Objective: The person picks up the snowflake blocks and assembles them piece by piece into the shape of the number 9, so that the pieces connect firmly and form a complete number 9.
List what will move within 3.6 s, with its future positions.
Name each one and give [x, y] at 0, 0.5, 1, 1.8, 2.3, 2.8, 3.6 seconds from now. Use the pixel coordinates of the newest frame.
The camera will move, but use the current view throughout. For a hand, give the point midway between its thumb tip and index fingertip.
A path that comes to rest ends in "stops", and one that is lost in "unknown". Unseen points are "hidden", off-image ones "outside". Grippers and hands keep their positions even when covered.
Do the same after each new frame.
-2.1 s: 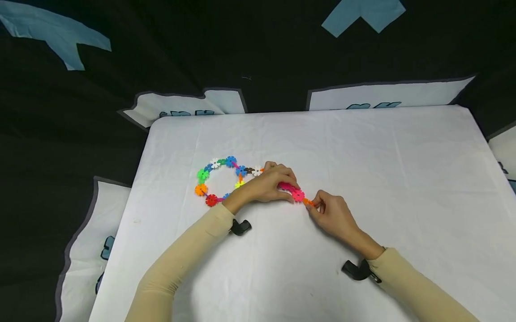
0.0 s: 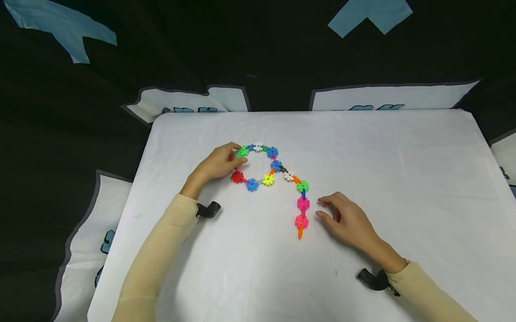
multicolored snowflake block chain with loop: [277, 166] [294, 168] [308, 176] [313, 177] stops
pink snowflake block: [302, 222] [307, 229] [301, 241] [292, 237] [295, 248] [290, 237] [288, 239]
orange snowflake block: [300, 233] [303, 239] [295, 251] [284, 244] [288, 257] [281, 244] [279, 246]
left hand: [240, 153] [253, 156] [270, 160] stops
right hand: [310, 209] [313, 197] [310, 202] [301, 217] [300, 232] [300, 227] [295, 228]

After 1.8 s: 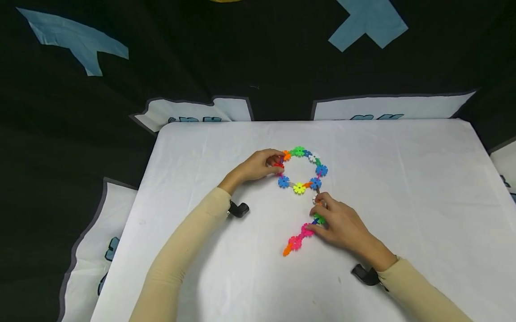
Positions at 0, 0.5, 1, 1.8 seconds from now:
pink snowflake block: [295, 243] [298, 254] [293, 244] [291, 245]
orange snowflake block: [287, 250] [291, 264] [284, 250] [283, 252]
right hand: [304, 223] [303, 238] [303, 234] [298, 234]

